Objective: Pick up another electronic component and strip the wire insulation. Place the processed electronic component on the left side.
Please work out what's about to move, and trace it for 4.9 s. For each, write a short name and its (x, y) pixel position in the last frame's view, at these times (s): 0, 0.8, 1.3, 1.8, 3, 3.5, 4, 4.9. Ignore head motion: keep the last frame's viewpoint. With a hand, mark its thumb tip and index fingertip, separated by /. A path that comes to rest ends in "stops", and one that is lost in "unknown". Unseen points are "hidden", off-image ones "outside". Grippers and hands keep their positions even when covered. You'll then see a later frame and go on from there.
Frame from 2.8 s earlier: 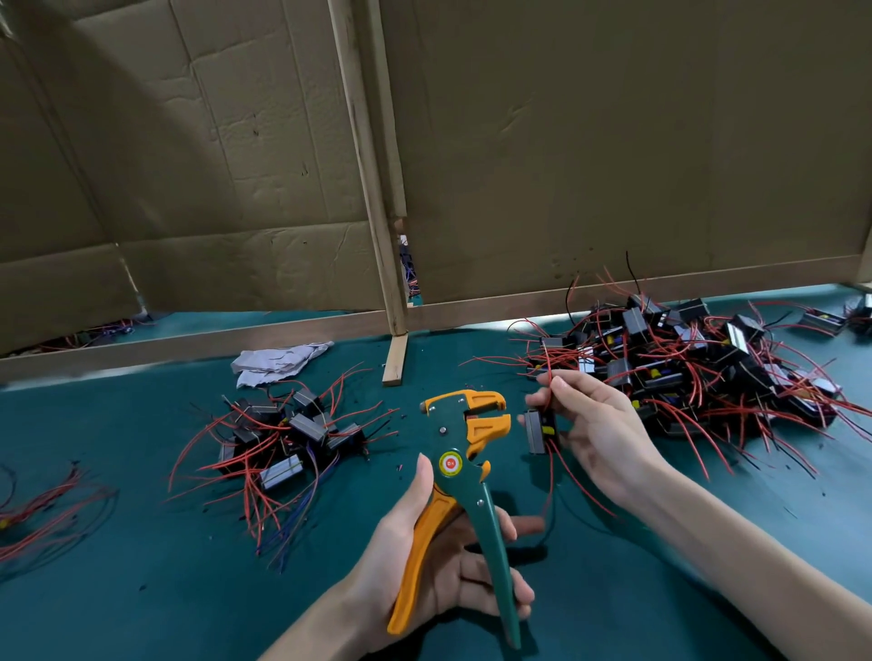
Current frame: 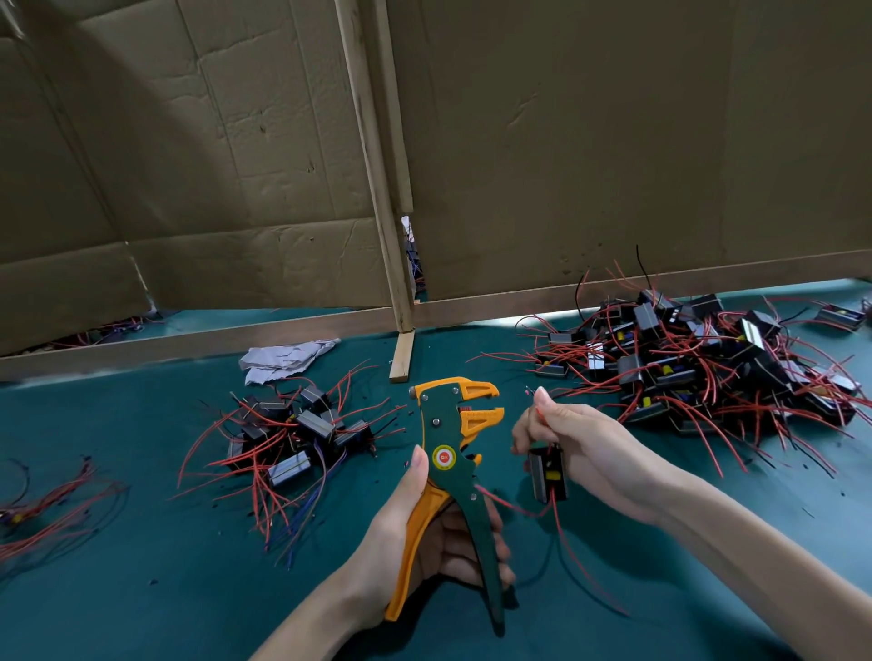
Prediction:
green and orange wire stripper: hidden (457, 486) (450, 477) (436, 469) (430, 457) (421, 453) (368, 434) (389, 443)
black component with red wires: (548, 473) (555, 483) (550, 482) (413, 425) (340, 461) stops
black component with red wires: (550, 369) (550, 369) (550, 369) (550, 369) (542, 364) (523, 423) (529, 451) (541, 494)
right hand: (537, 390)/(554, 447) (512, 398)/(511, 419) (519, 391)/(532, 427) (381, 349)/(394, 368) (532, 377)/(552, 357) (534, 434)/(516, 432) (565, 421)/(555, 407) (529, 452)/(514, 447)

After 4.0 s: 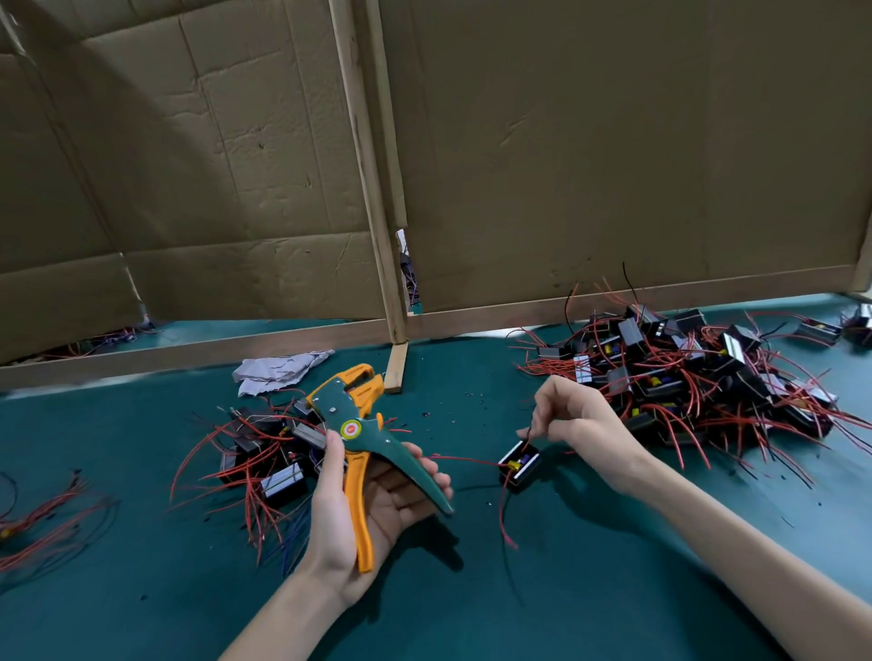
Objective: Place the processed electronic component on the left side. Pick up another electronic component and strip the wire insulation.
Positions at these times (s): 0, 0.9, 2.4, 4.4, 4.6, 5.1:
green and orange wire stripper: (361, 447) (382, 455) hidden hidden (445, 501) (435, 478)
black component with red wires: (519, 463) (530, 506) (552, 527) (529, 503) stops
left hand: (340, 427)/(425, 455) (360, 433)/(440, 474) unknown
right hand: (555, 433)/(544, 420) (520, 465)/(505, 459) (525, 437)/(555, 455) (514, 414)/(518, 435) (513, 413)/(513, 432) (522, 399)/(533, 440)

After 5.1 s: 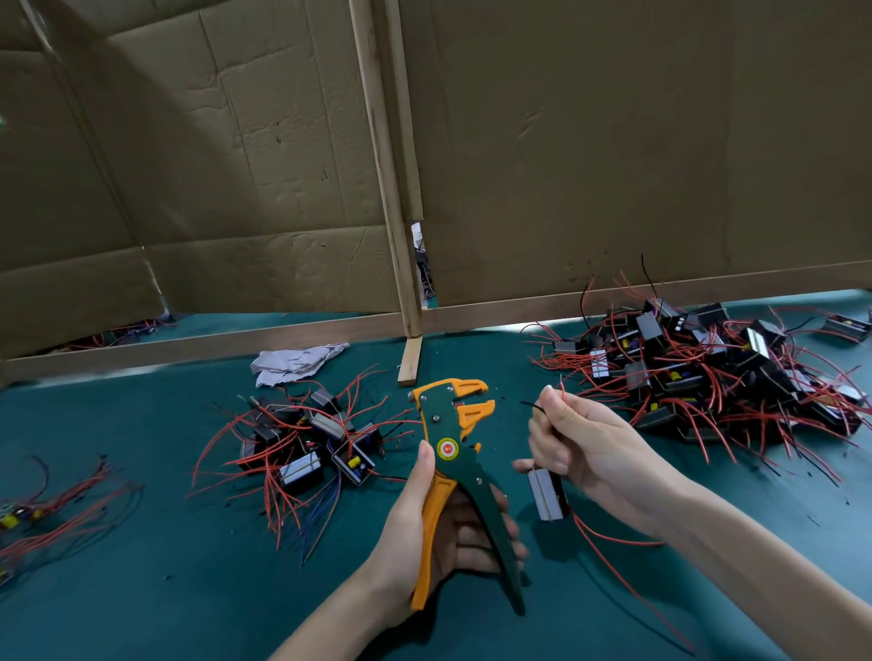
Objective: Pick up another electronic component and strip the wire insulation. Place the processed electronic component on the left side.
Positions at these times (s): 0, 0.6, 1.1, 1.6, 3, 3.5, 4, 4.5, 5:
green and orange wire stripper: (452, 469) (440, 459) (441, 460) (442, 459) (420, 457) (440, 466) (449, 473) (458, 480) (460, 482)
black component with red wires: (548, 493) (325, 449) stops
black component with red wires: hidden hidden hidden (592, 340) (536, 458) (560, 459) (564, 466) (562, 467) (566, 446)
left hand: (437, 444)/(515, 518) (420, 431)/(498, 499) (423, 431)/(503, 499) (421, 431)/(504, 499) (401, 436)/(487, 483) (420, 438)/(501, 511) unknown
right hand: (541, 391)/(552, 432) (298, 332)/(340, 326) (582, 363)/(566, 357) (610, 355)/(599, 347) (520, 441)/(520, 448) (531, 429)/(545, 446) (533, 426)/(549, 442) (527, 419)/(542, 445) (535, 404)/(544, 437)

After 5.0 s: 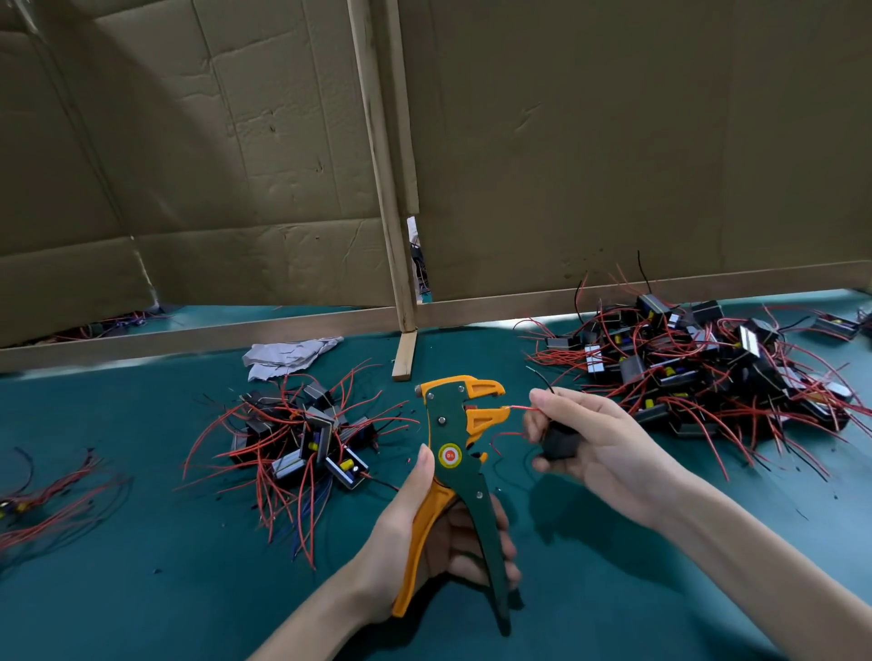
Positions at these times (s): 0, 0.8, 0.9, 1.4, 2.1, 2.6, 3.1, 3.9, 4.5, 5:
green and orange wire stripper: (454, 474) (451, 479) (450, 479) (446, 460) (440, 457) (439, 457) (440, 456) (405, 444) stops
black component with red wires: (560, 439) (564, 439) (566, 438) (551, 416) (451, 406) (384, 400) stops
black component with red wires: (653, 307) (653, 307) (653, 307) (653, 307) (653, 307) (652, 304) (606, 268) (521, 460) (528, 476) (516, 483)
right hand: (530, 397)/(539, 430) (529, 397)/(537, 423) (529, 396)/(538, 423) (521, 385)/(541, 394) (383, 342)/(382, 329) (590, 338)/(601, 308) (612, 278)/(611, 255) (519, 456)/(500, 442) (497, 439)/(501, 447) (503, 436)/(498, 445)

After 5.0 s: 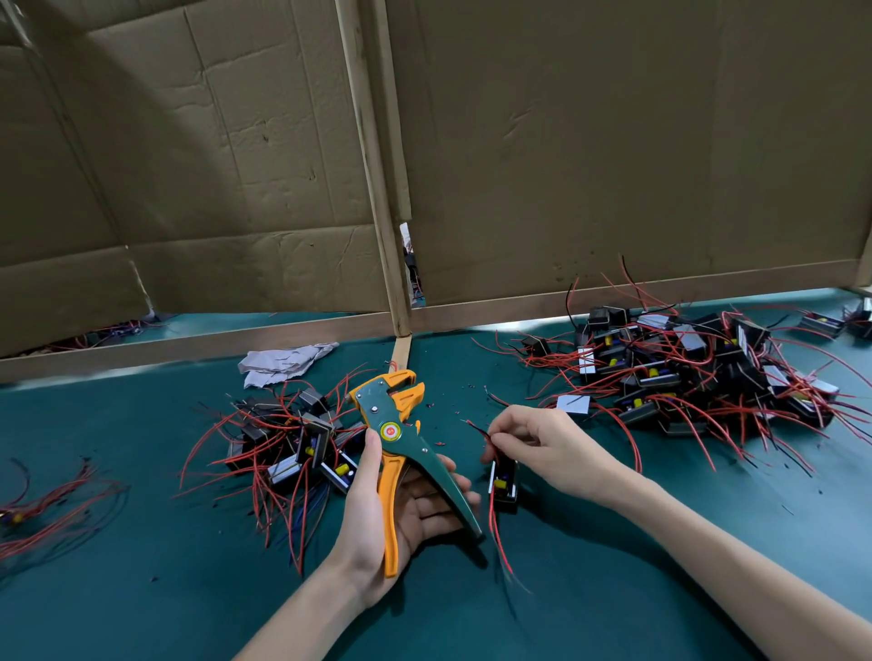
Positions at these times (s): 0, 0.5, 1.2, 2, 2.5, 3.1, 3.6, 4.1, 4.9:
green and orange wire stripper: (398, 450) (401, 449) (416, 458) (435, 469) (429, 468) (423, 468) (426, 456) stops
black component with red wires: (504, 484) (514, 461) (544, 463) (543, 446) (545, 436) (540, 443) (481, 438) (335, 393) (335, 393)
right hand: (495, 438)/(491, 448) (496, 411)/(486, 422) (503, 413)/(530, 431) (503, 381)/(506, 436) (507, 383)/(528, 415) (496, 386)/(520, 418) (461, 423)/(480, 394) (339, 349)/(338, 320) (571, 398)/(574, 378)

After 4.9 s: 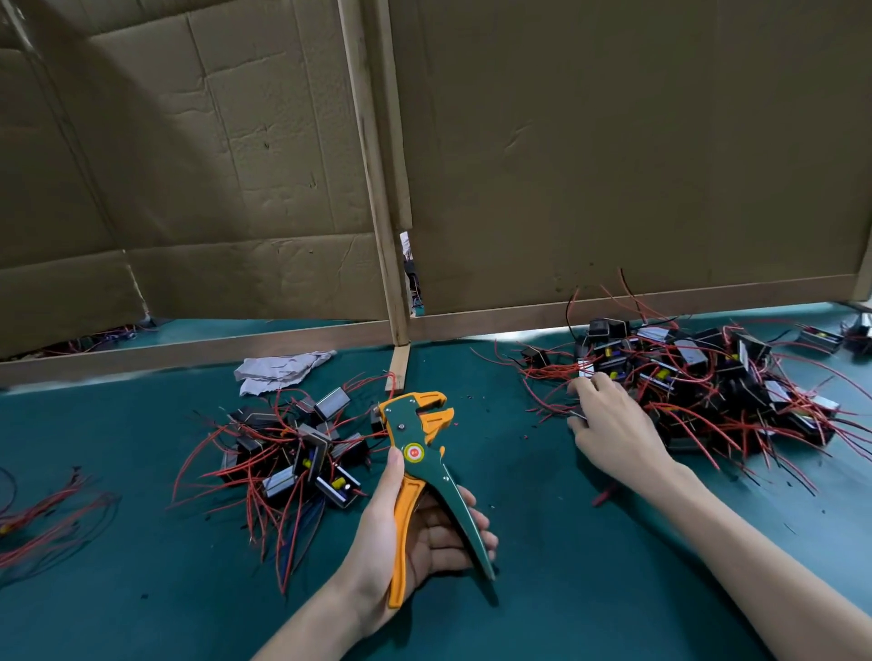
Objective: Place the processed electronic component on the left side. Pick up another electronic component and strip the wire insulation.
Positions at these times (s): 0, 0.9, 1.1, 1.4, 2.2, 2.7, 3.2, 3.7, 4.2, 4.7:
green and orange wire stripper: (418, 470) (411, 470) (412, 471) (412, 471) (436, 488) (431, 485) (426, 482) (435, 489) (440, 494) (427, 483)
black component with red wires: (579, 418) (550, 467) (537, 485) (532, 485) (566, 506) (562, 512) (562, 516) (559, 500) stops
left hand: (403, 445)/(479, 511) (391, 444)/(471, 502) (392, 445)/(471, 502) (393, 446)/(471, 504) (421, 426)/(496, 526) unknown
right hand: (570, 411)/(574, 391) (524, 412)/(497, 427) (509, 431)/(506, 424) (512, 440)/(520, 433) (522, 405)/(529, 448) (512, 412)/(503, 441) (509, 420)/(506, 453) (512, 397)/(528, 429) (506, 399)/(534, 425) (501, 404)/(522, 431)

